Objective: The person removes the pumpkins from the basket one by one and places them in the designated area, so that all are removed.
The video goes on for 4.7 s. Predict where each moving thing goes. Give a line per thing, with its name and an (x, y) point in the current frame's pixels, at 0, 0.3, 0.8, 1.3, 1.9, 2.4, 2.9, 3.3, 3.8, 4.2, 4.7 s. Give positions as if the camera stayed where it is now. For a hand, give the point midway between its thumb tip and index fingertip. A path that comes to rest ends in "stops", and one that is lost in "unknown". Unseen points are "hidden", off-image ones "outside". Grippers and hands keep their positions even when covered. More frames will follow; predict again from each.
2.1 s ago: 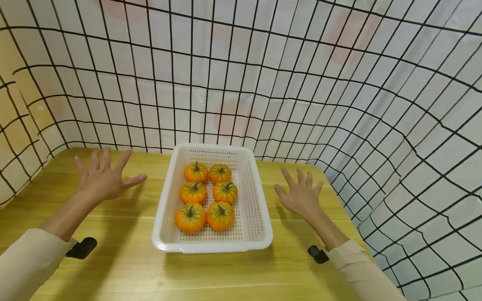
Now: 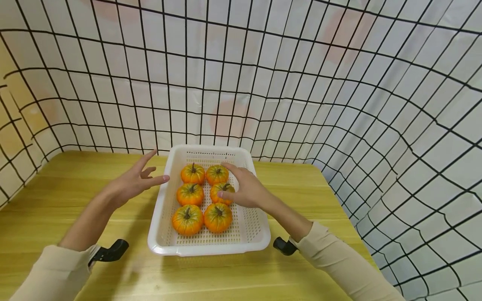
small orange pumpkin: (218, 217) (218, 217) (218, 217) (218, 217) (218, 217) (218, 217) (218, 217) (218, 217) (218, 216) (220, 210) (226, 194)
left hand: (166, 162) (168, 169) (170, 177) (169, 180) stops
right hand: (223, 178) (221, 188) (220, 199) (218, 205) (218, 210) (217, 213) (218, 215) (218, 216) (218, 214) (219, 208) (226, 193)

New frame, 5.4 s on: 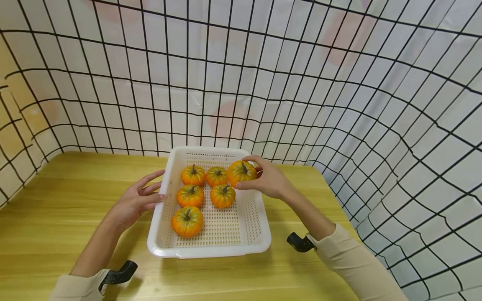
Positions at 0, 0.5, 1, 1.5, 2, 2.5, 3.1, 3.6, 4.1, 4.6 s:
small orange pumpkin: (242, 174) (262, 164) (272, 167) (276, 170) (278, 175) (276, 181) (275, 185) stops
right hand: (243, 173) (263, 162) (275, 164) (280, 168) (281, 172) (281, 178) (281, 181) (280, 181) (281, 179) (281, 171)

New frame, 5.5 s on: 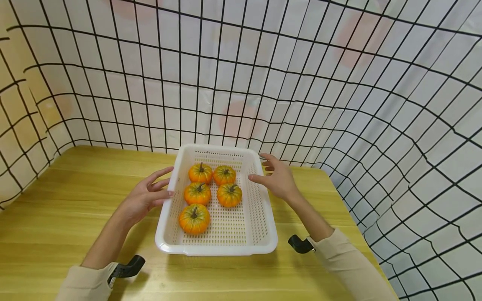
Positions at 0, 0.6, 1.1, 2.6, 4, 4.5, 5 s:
right hand: (258, 165) (240, 175) (229, 184) (197, 207) (196, 217) stops

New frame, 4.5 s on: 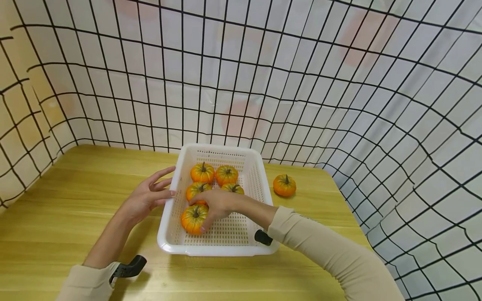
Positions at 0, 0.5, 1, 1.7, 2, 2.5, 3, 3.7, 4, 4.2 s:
small orange pumpkin: (196, 219) (197, 218) (199, 209) (206, 192) (212, 186) (229, 175) (250, 167) (282, 160) (294, 159) (299, 160)
right hand: (199, 217) (200, 216) (201, 207) (208, 192) (214, 185) (231, 174) (252, 166) (285, 158) (297, 156) (303, 157)

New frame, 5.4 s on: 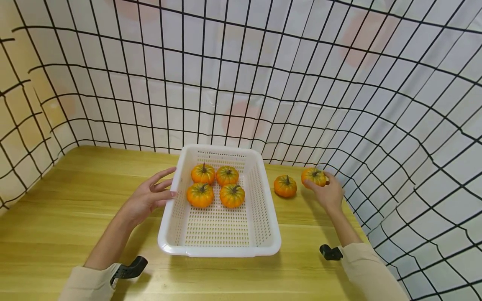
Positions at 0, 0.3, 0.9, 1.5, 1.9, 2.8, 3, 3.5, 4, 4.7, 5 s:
small orange pumpkin: (314, 178) (313, 184) (311, 190) stops
right hand: (318, 175) (318, 180) (315, 187) (314, 187) unknown

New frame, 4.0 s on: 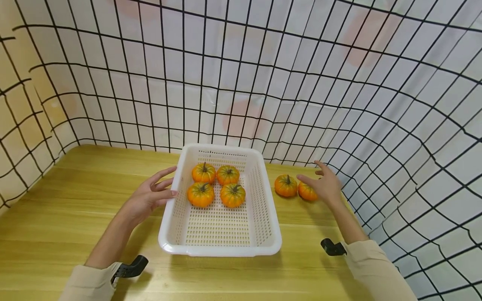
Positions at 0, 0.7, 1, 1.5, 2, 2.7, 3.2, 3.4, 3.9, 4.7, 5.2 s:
right hand: (310, 167) (282, 162) (268, 164) (246, 171) (236, 182) (232, 187) (232, 190) stops

